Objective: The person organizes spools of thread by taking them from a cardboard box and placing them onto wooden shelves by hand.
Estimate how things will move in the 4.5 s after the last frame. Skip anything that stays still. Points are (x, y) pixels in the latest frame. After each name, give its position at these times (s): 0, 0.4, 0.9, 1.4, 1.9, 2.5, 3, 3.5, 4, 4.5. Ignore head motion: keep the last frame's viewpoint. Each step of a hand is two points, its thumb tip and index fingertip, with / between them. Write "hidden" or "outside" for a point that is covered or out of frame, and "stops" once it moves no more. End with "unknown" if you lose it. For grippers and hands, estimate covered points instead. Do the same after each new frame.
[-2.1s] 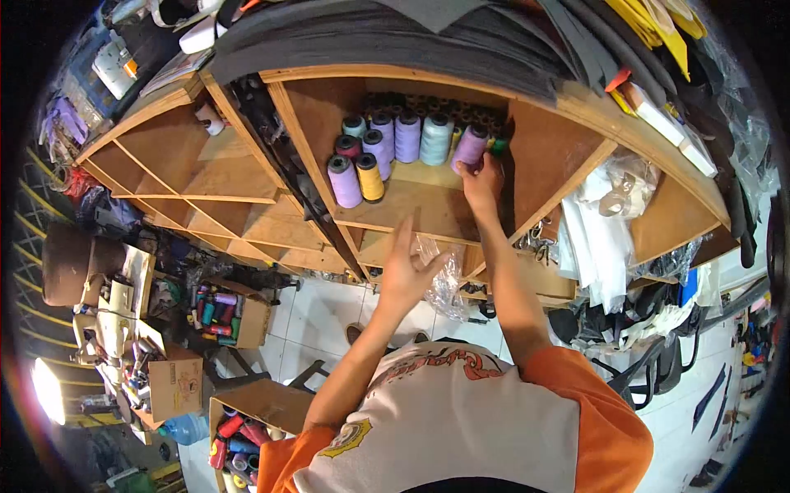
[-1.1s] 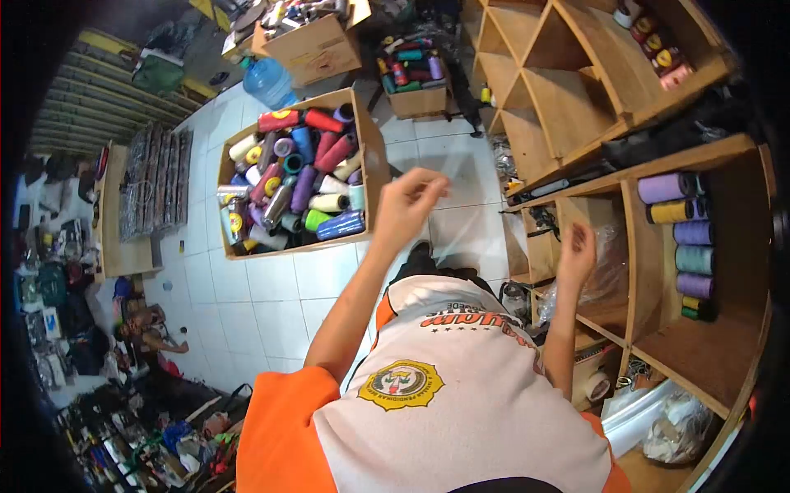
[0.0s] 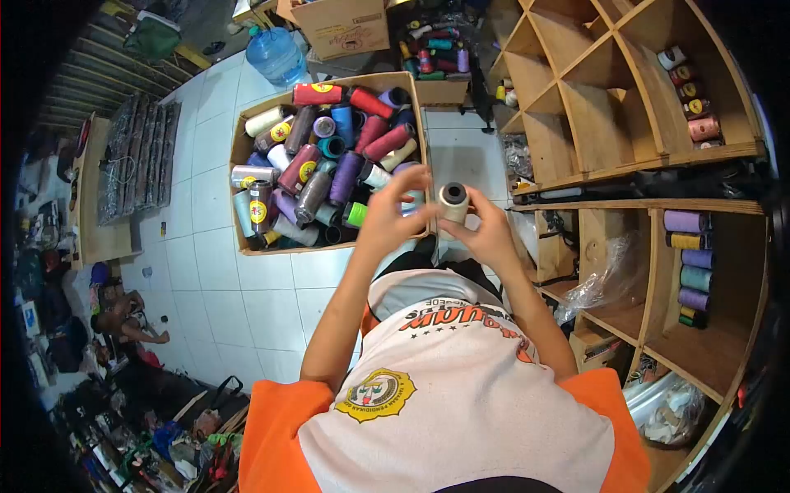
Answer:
cream thread spool: (453, 205) (589, 236) (686, 331) (694, 319) stops
white thread spool: (375, 176) (376, 145) (379, 90) (622, 285) (624, 280) (682, 330) stops
maroon thread spool: (388, 142) (388, 142) hidden hidden hidden hidden hidden hidden (395, 153) (417, 172)
left hand: (436, 211)/(425, 171) (373, 180)/(381, 168) (374, 114)/(372, 84) (625, 306)/(633, 286) (630, 295)/(630, 278) (630, 314)/(666, 276) (607, 278)/(634, 243) (570, 203)/(565, 202) (380, 160)/(378, 133) (403, 186)/(404, 154)
right hand: (443, 225)/(456, 189) (582, 241)/(599, 223) (687, 326)/(692, 340) (694, 312)/(699, 326) (681, 313)/(687, 322) (693, 335)/(695, 339) (700, 335)/(700, 335) (674, 280)/(672, 279) (526, 215)/(525, 209) (476, 185)/(471, 171)

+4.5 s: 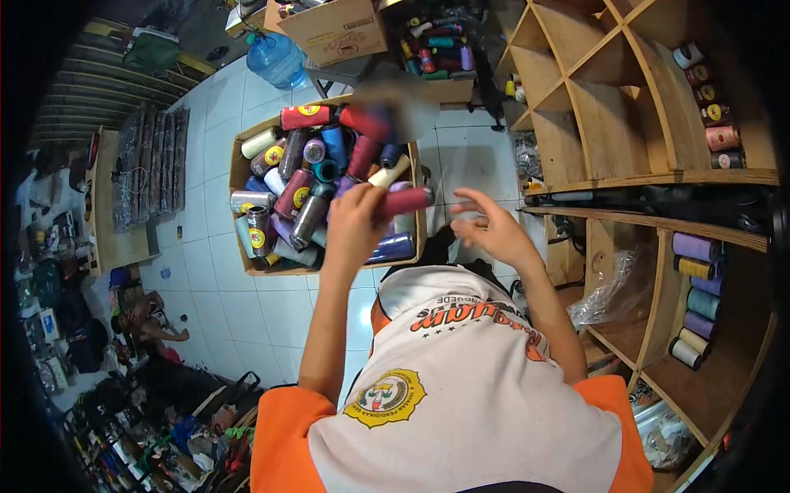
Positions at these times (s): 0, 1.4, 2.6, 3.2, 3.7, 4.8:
maroon thread spool: (402, 201) (703, 293) (700, 284) stops
navy thread spool: (391, 153) (638, 264) (687, 327) (701, 301) stops
dark purple thread spool: (347, 187) (347, 187) (347, 187) (347, 187) hidden (553, 221)
pale grey-green thread spool: (402, 223) (402, 223) (402, 223) (402, 223) (402, 223) (407, 196)
left hand: (385, 221)/(384, 190) (636, 261)/(634, 235) (668, 333)/(682, 300) (598, 248)/(604, 231) (372, 172)/(358, 168) (420, 212)/(398, 192)
right hand: (457, 222)/(455, 204) (715, 299)/(723, 293) (677, 327)/(682, 329) (689, 299)/(694, 308) (617, 262)/(616, 258) (589, 229)/(586, 211)

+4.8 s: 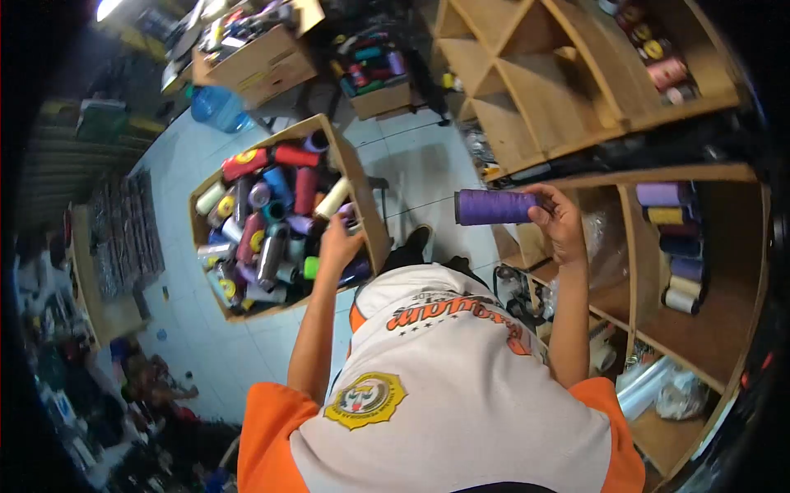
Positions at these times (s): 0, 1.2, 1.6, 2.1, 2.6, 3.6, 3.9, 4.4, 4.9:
dark purple thread spool: (497, 207) (684, 269) stops
pale grey-green thread spool: (351, 218) (604, 294) (604, 302) (638, 315) (679, 292) (680, 285) stops
cream thread spool: (332, 198) (332, 198) (332, 198) (332, 198) (332, 198) (332, 198) (330, 200) (317, 196) (388, 209)
left hand: (368, 230)/(344, 215) (601, 298)/(614, 248) (608, 310)/(624, 261) (633, 331)/(671, 279) (620, 313)/(659, 258) (421, 188)/(426, 168) (325, 216)/(316, 201) (317, 220)/(303, 207) (331, 219)/(325, 201)
right hand: (528, 208)/(524, 190) (694, 266)/(702, 262) (693, 276)/(707, 274) (644, 334)/(660, 319) (687, 296)/(693, 301) (566, 252)/(563, 237) (456, 240)/(451, 231) (394, 224)/(391, 216) (410, 195)/(405, 187)

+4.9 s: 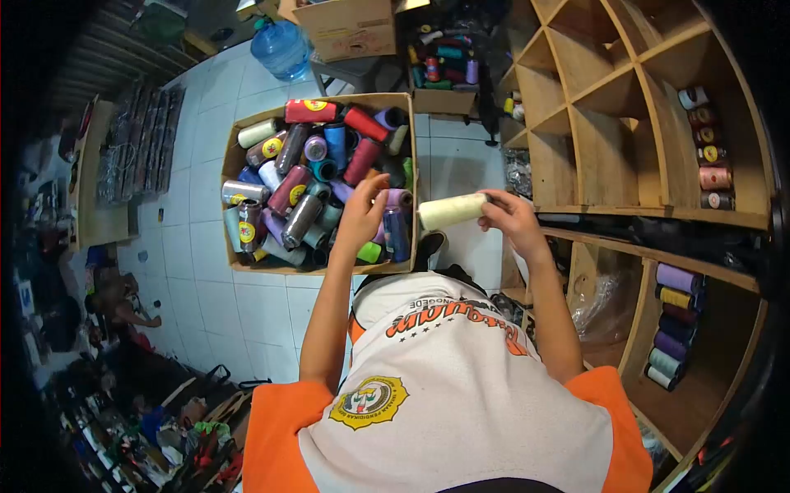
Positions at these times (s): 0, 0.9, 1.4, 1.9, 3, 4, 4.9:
cream thread spool: (453, 211) (646, 369) (651, 378) stops
purple thread spool: (396, 197) (479, 194) (599, 330) (649, 363) (647, 388) stops
left hand: (390, 200)/(389, 180) (470, 200)/(491, 178) (588, 330)/(609, 322) (641, 368)/(659, 354) (633, 389)/(651, 375) (382, 176)/(378, 165) (370, 216)/(367, 203)
right hand: (485, 206)/(478, 197) (654, 383)/(661, 383) (662, 387)/(662, 389) (668, 393)/(669, 390) (596, 422)/(600, 420) (496, 234)/(495, 218) (468, 256)/(467, 241)

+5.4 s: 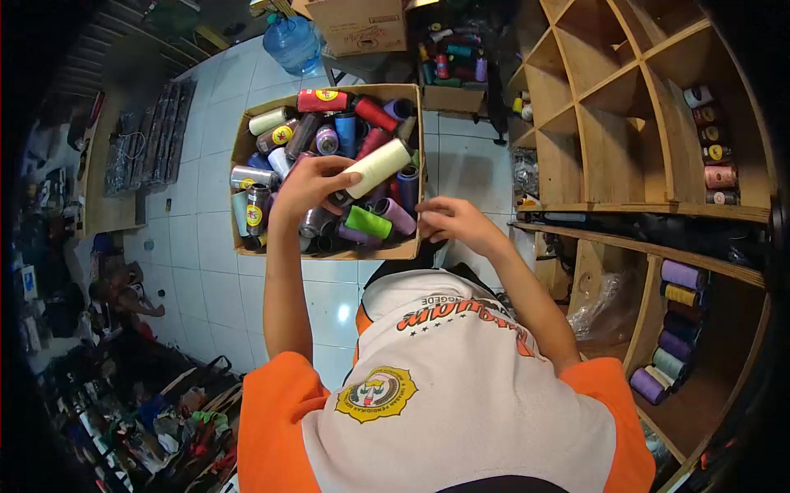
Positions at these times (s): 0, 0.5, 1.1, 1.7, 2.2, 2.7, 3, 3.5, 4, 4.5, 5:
pale yellow thread spool: (374, 169) (328, 135) (590, 244) (609, 301) (642, 344) (676, 336) stops
lavender thread spool: (396, 216) (396, 205) (666, 338) (679, 312) stops
lilac thread spool: hidden hidden hidden hidden hidden hidden hidden (398, 209) (403, 219) (404, 222) (440, 196)
bright green thread spool: (368, 223) (368, 223) (368, 223) (368, 223) (368, 223) (368, 223) (368, 223) (368, 223) (368, 223) (393, 234) (399, 221)
left hand: (360, 176)/(358, 167) (311, 169)/(331, 145) (575, 221)/(574, 221) (596, 278)/(591, 284) (628, 329)/(630, 317) (611, 314)/(611, 290) (565, 246)/(565, 229) (388, 181)/(383, 174) (392, 216)/(399, 204) (377, 238)/(397, 210) (390, 217)/(423, 190)
right hand: (424, 220)/(418, 210) (402, 232)/(402, 194) (654, 330)/(657, 331) (668, 303)/(671, 316) (626, 343)/(631, 333) (666, 329)/(665, 339) (663, 324)/(663, 337) (573, 261)/(573, 254) (541, 236)/(545, 227) (545, 248)/(548, 237) (484, 222)/(481, 197)

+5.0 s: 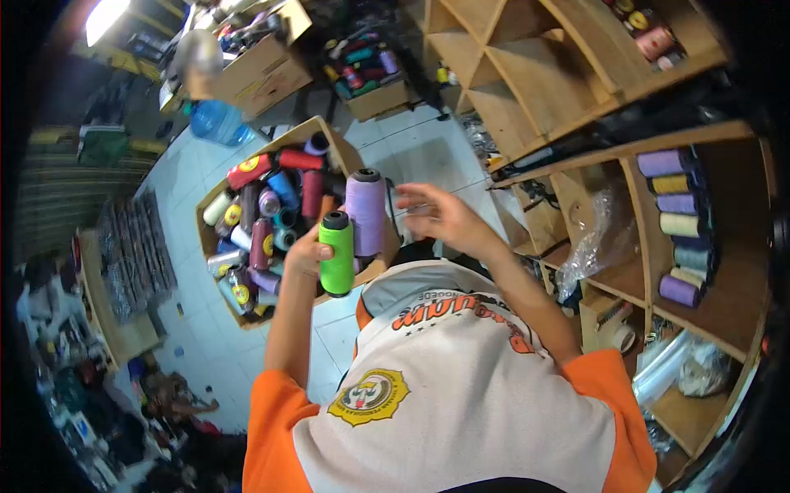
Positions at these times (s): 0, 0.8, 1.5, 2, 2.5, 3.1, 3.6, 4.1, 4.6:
lilac thread spool: (365, 212) (687, 273) (688, 251) stops
bright green thread spool: (336, 254) (574, 252) (580, 257) (693, 314) (728, 291) (689, 270) (686, 282) stops
crimson thread spool: (311, 194) (311, 194) (311, 194) (311, 194) (311, 194) (311, 194) (316, 181) (321, 199) (405, 190)
left hand: (327, 254)/(355, 212) (543, 220)/(546, 218) (551, 232)/(553, 224) (623, 312)/(665, 250) (599, 298)/(628, 235) (556, 256)/(566, 197) (330, 191)/(313, 178) (333, 197)/(315, 188) (357, 206)/(342, 167)
right hand: (406, 220)/(400, 195) (686, 277)/(690, 275) (682, 249)/(695, 261) (644, 305)/(658, 286) (716, 279)/(726, 275) (698, 279)/(712, 267) (645, 215)/(647, 189) (487, 214)/(482, 195) (434, 191)/(424, 189)

